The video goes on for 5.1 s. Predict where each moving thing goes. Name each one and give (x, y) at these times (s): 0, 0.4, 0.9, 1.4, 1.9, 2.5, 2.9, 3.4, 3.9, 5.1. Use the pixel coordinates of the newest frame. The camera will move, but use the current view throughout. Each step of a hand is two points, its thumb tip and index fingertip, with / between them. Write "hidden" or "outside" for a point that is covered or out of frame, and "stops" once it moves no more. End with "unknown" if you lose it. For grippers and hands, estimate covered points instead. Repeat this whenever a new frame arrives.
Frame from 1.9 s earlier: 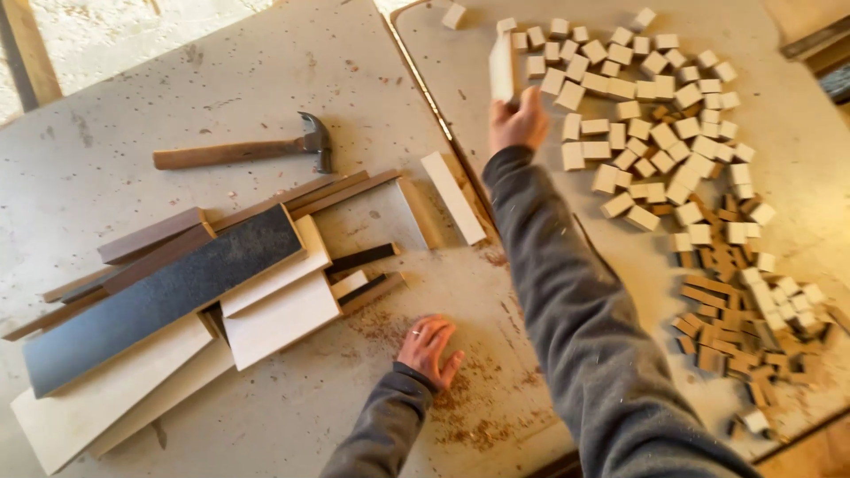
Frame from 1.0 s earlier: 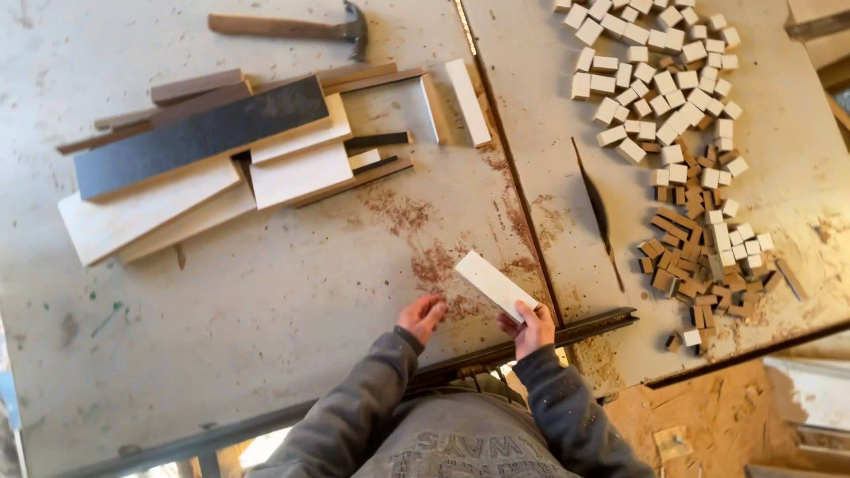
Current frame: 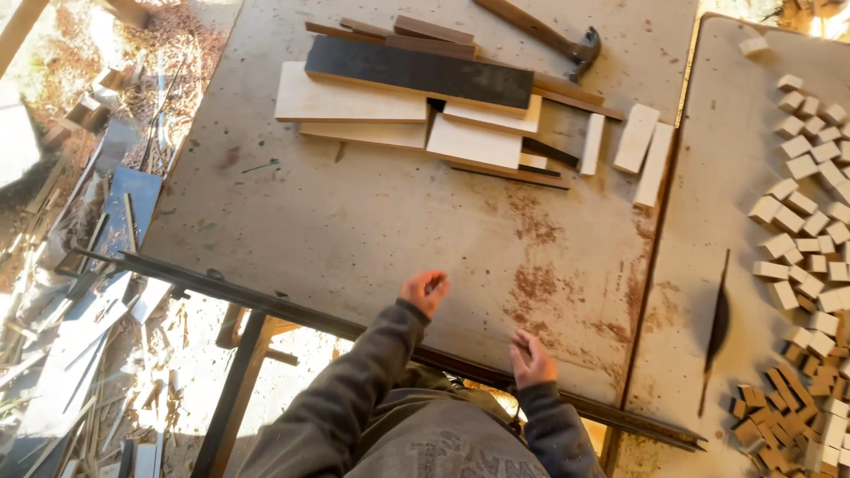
long black board: (418, 72) (418, 72) (416, 87) (409, 131) (426, 225) (436, 210) (436, 210) (436, 210) (429, 226) (475, 331)
stack of two small white panels: (483, 129) (483, 129) (483, 129) (483, 129) (483, 129) (489, 120) (493, 113) (492, 104) (482, 115) (482, 115)
left hand: (446, 283)/(444, 277) (382, 158)/(378, 157) (426, 119)/(425, 66) (417, 162)/(418, 108) (428, 251)/(441, 204) (481, 174)/(488, 154) (471, 148)/(488, 134) (485, 150)/(486, 137) (425, 252)/(443, 203) (411, 313)/(389, 278)
right hand: (514, 343)/(519, 329) (508, 355)/(516, 346) (494, 350)/(500, 345) (493, 350)/(497, 348) (495, 345)/(500, 345) (496, 344)/(500, 344) (494, 344)/(496, 345) (493, 342)/(496, 343) (487, 344)/(491, 346) (545, 374)/(552, 363)

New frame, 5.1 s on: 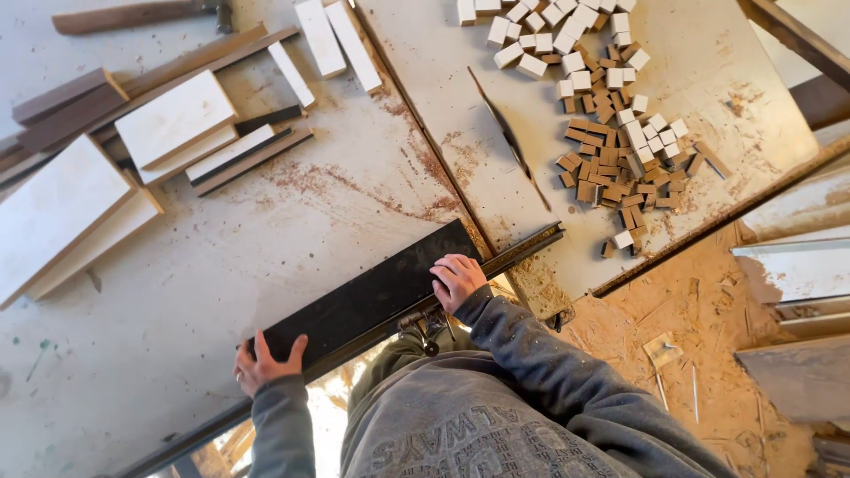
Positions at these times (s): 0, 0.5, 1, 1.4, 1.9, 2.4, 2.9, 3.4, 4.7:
long black board: (364, 303) (384, 293) (431, 265) (432, 267) (437, 268) (440, 271) (440, 273) (437, 268) (410, 248)
left hand: (306, 341)/(260, 334) (335, 335)/(281, 322) (376, 318)/(334, 293) (377, 319)/(335, 293) (377, 324)/(336, 292) (376, 324)/(343, 293) (383, 311)/(352, 284) (388, 301)/(353, 284) (402, 343)/(406, 350)
right hand: (437, 282)/(434, 269) (419, 274)/(415, 244) (451, 229)/(464, 208) (452, 228)/(465, 210) (456, 232)/(468, 215) (457, 236)/(467, 219) (459, 234)/(469, 217) (474, 226)/(480, 221) (498, 352)/(479, 314)

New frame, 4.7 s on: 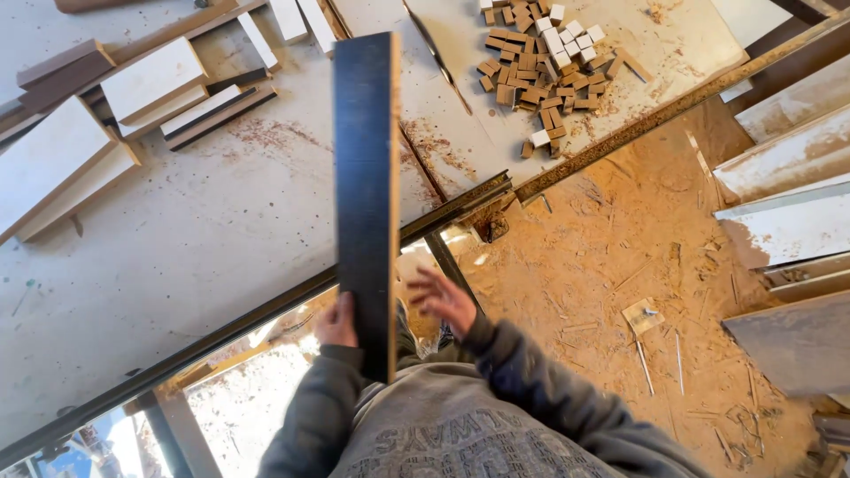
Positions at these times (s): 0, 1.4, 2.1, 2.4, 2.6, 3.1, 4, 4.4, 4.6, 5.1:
long black board: (364, 206) (606, 285) (525, 211) (521, 184) (524, 174) (520, 162) (510, 146) (506, 137) (505, 133) (500, 124)
left hand: (348, 296)/(355, 307) (382, 256)/(370, 248) (548, 276)/(543, 286) (553, 243)/(548, 253) (557, 229)/(554, 240) (553, 216)/(550, 230) (541, 199)/(536, 214) (538, 190)/(519, 208) (536, 186)/(518, 204) (525, 175)/(523, 199)
right hand: (425, 300)/(418, 268) (598, 393)/(603, 360) (567, 281)/(556, 258) (576, 250)/(582, 251) (581, 231)/(596, 248) (576, 217)/(589, 229) (566, 196)/(577, 212) (566, 186)/(571, 199) (568, 180)/(573, 194) (565, 169)/(570, 184)

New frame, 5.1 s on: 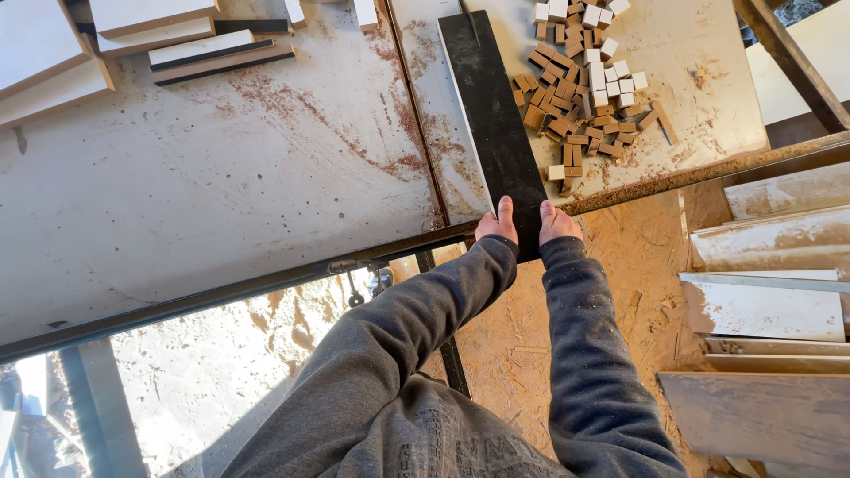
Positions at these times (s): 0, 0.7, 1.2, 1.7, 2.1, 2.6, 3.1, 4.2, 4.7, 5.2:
long black board: (493, 137) (489, 124) (486, 113) (503, 113) (498, 180) (483, 213) (499, 231) (504, 176) (501, 161) (497, 151)
left hand: (506, 197)/(497, 220) (500, 185)/(494, 211) (500, 174)/(498, 201) (514, 196)/(509, 211) (497, 245)/(499, 253) (503, 275)/(508, 303) (508, 272)/(509, 273) (518, 213)/(513, 233) (517, 200)/(509, 223) (507, 197)/(501, 219)
right hand: (547, 200)/(547, 215) (542, 188)/(542, 202) (539, 177)/(541, 194) (559, 200)/(557, 209) (532, 314)/(546, 319) (510, 365)/(490, 342) (542, 327)/(540, 318) (552, 239)/(554, 250) (551, 224)/(552, 234) (551, 213)/(552, 222)

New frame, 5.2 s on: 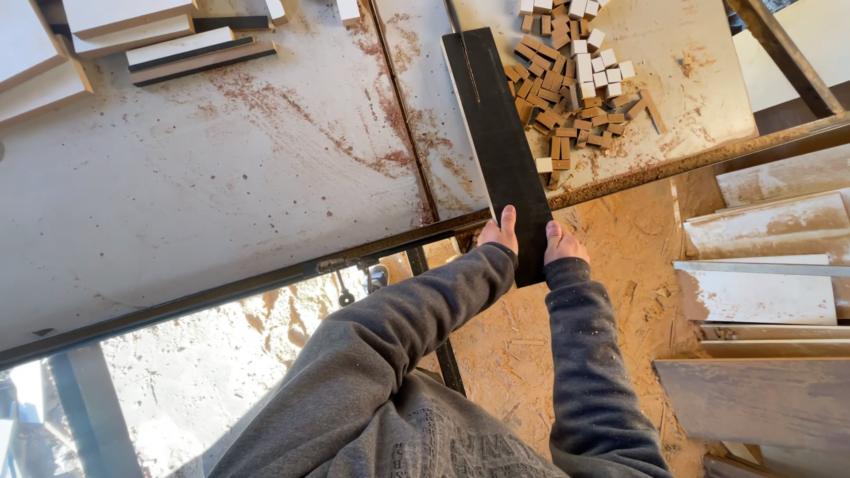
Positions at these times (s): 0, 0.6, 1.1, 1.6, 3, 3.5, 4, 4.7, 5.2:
long black board: (497, 157) (492, 144) (493, 125) (498, 113) (501, 152) (452, 217) (363, 215) (272, 152) (296, 227)
left hand: (508, 205)/(501, 226) (511, 208)/(498, 233) (510, 188)/(501, 217) (518, 175)/(510, 207) (500, 258)/(496, 248) (433, 323)/(429, 296) (352, 280)/(368, 250) (228, 189)/(228, 175) (253, 229)/(262, 212)
right hand: (554, 220)/(554, 230) (548, 206)/(547, 224) (548, 185)/(549, 201) (556, 172)/(558, 191) (544, 292)/(536, 301) (480, 338)/(467, 339) (355, 341)/(337, 357) (328, 251)/(332, 244) (304, 228)/(306, 223)

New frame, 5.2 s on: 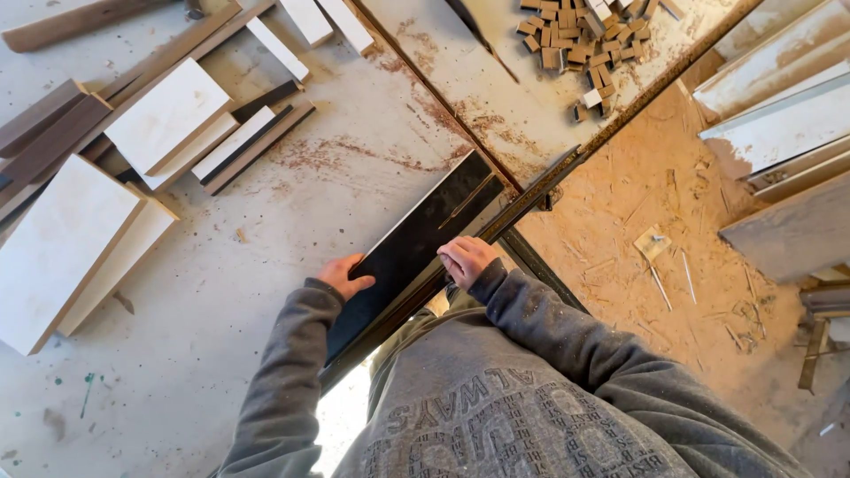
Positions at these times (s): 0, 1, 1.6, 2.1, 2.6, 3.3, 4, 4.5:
long black board: (405, 259) (415, 255) (458, 222) (471, 217) (476, 212) (468, 183) (449, 185) (446, 187)
left hand: (373, 278)/(367, 260) (355, 320)/(309, 305) (400, 295)/(360, 271) (415, 294)/(380, 269) (437, 303)/(385, 258) (429, 280)/(381, 237) (413, 274)/(367, 234) (408, 278)/(361, 237)
right hand: (442, 256)/(442, 250) (447, 245)/(442, 239) (457, 215)/(455, 184) (466, 211)/(466, 179) (467, 202)/(468, 172) (460, 178)/(457, 152) (443, 174)/(439, 152) (443, 175)/(435, 153)

